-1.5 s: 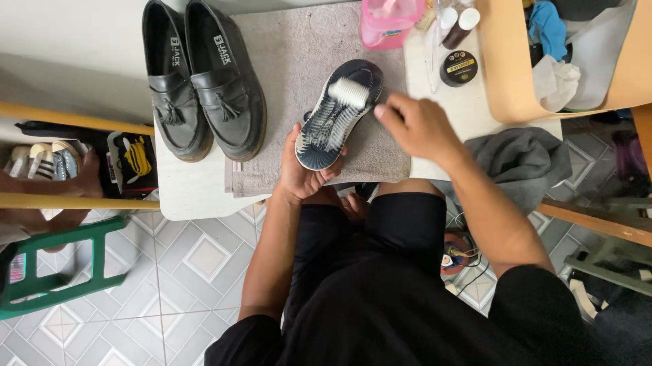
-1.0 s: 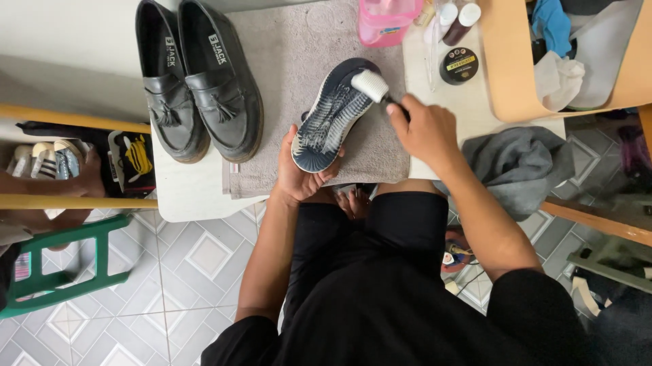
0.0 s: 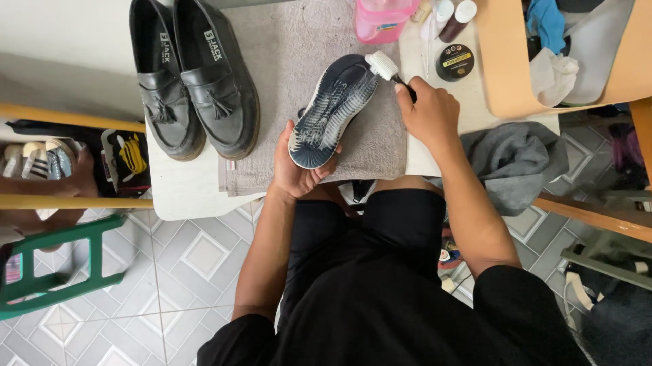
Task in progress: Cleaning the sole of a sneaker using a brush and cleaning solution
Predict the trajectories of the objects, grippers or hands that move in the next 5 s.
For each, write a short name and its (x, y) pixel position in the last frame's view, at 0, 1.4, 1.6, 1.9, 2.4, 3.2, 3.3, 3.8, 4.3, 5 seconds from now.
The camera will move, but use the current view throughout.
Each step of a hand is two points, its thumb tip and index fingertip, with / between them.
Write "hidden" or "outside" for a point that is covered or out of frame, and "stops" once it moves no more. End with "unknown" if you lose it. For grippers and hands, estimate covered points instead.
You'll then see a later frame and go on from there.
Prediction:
navy sneaker with patterned sole: (332, 112) (329, 112) (331, 109) (332, 109) (343, 121) stops
white brush with black handle: (387, 71) hidden hidden hidden (389, 28) (348, 118) (367, 79) (358, 82) (355, 91) (367, 87)
left hand: (288, 123)/(335, 135) (287, 122)/(334, 133) (290, 122)/(336, 136) (292, 123)/(336, 137) (303, 128)/(336, 140) stops

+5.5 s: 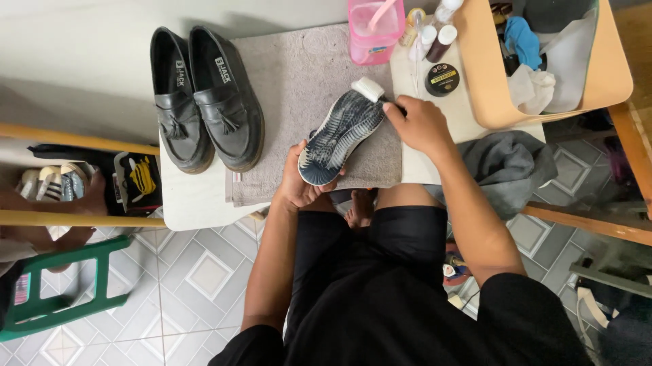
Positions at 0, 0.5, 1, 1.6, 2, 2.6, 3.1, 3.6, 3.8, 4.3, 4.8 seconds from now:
white brush with black handle: (375, 94) (385, 104) (389, 89) (381, 103) (377, 119) (389, 117) (374, 115) (383, 100) (392, 93) (359, 131) (354, 117)
right hand: (388, 105)/(396, 119) (395, 118)/(406, 131) (392, 106)/(404, 118) (387, 123)/(399, 135) (384, 139)/(397, 148) (397, 137)/(409, 145) (388, 127)/(401, 138) (392, 116)/(407, 128) (398, 111)/(410, 124) (378, 135)/(390, 144) (367, 131)/(379, 142)

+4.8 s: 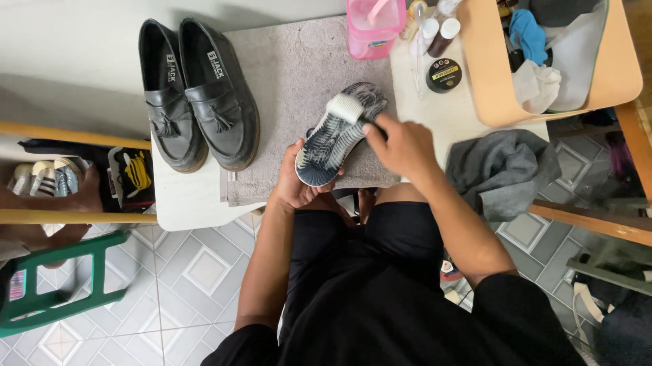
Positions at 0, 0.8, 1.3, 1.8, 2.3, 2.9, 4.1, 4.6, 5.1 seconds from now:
white brush with black handle: (354, 113) (357, 89) (351, 101) (360, 111) (392, 98) (395, 101) (365, 95) (384, 83) (346, 104)
right hand: (366, 128)/(379, 139) (369, 102)/(385, 112) (370, 102)/(384, 115) (377, 120)/(387, 133) (401, 117)/(410, 131) (404, 121)/(413, 133) (381, 109)/(389, 118) (388, 102)/(400, 118) (364, 110)/(377, 122)

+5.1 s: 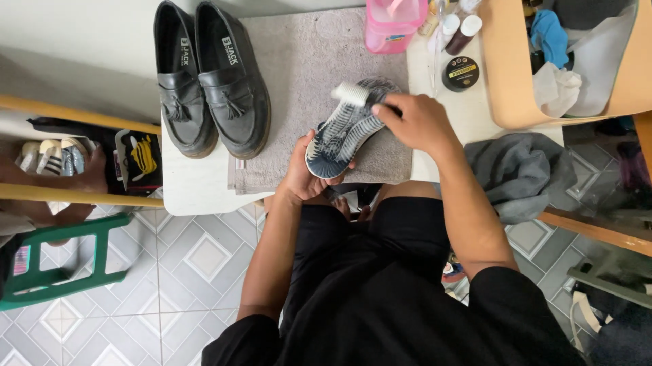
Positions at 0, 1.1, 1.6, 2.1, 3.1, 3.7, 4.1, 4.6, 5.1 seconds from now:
navy sneaker with patterned sole: (349, 128) (345, 117) (346, 115) (344, 118) (334, 110) stops
white brush with black handle: (360, 98) (327, 157) (327, 148) (334, 165) outside outside (401, 6) (407, 7) (344, 150)
left hand: (310, 127)/(349, 144) (308, 128)/(337, 148) (310, 128)/(336, 148) (306, 125)/(338, 148) (303, 130)/(340, 133) (306, 130)/(344, 135) (307, 133)/(344, 133) (304, 133)/(343, 136) (296, 132)/(333, 135)
right hand: (378, 105)/(390, 117) (345, 168)/(361, 167) (345, 161)/(360, 159) (351, 176)/(364, 177) outside outside (421, 23)/(432, 42) (427, 27)/(409, 44) (362, 166)/(365, 166)

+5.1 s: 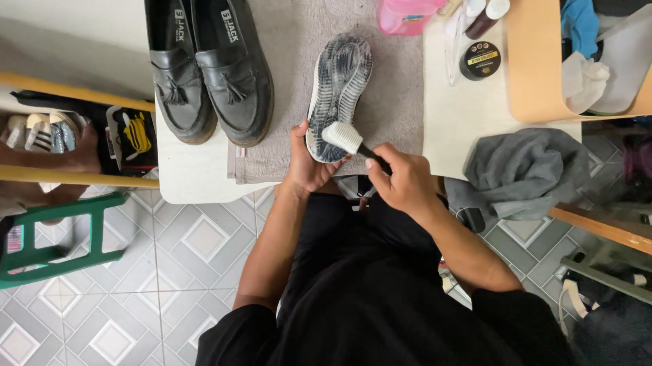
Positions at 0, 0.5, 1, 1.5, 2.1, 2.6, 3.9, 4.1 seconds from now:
navy sneaker with patterned sole: (338, 98) (336, 99) (337, 98) (338, 99) (337, 100) (343, 102) (350, 104) (349, 105)
white brush with black handle: (351, 142) (344, 160) (340, 157) (338, 150) (343, 158) (346, 151) (332, 148) (347, 116)
right hand: (370, 161)/(373, 160) (364, 173)/(368, 173) (359, 175)/(365, 169) (356, 167)/(363, 162) (362, 174)/(368, 168) (366, 164)/(372, 163) (356, 157)/(362, 151) (367, 135)/(374, 129)

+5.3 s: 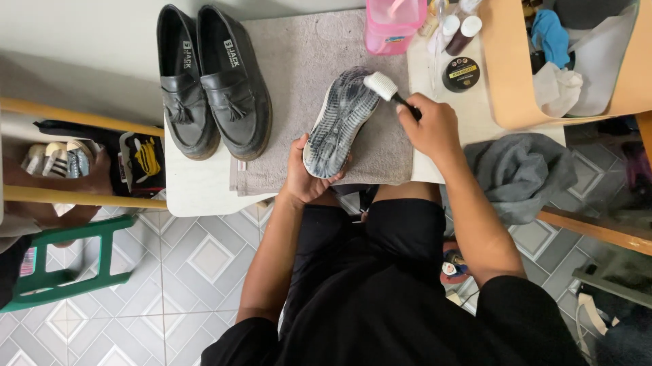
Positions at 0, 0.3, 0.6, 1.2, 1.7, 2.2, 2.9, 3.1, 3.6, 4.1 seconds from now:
white brush with black handle: (388, 91) (381, 98) (381, 100) (388, 85) (369, 93) (357, 93) (357, 76) (359, 73) (384, 70) (383, 101)
right hand: (401, 109)/(403, 110) (396, 113)/(397, 113) (398, 113)/(400, 115) (400, 103)/(403, 100) (387, 107)/(387, 107) (375, 104)/(378, 108) (369, 89)/(379, 96) (374, 89)/(382, 93) (395, 86)/(400, 92) (402, 112)/(402, 123)

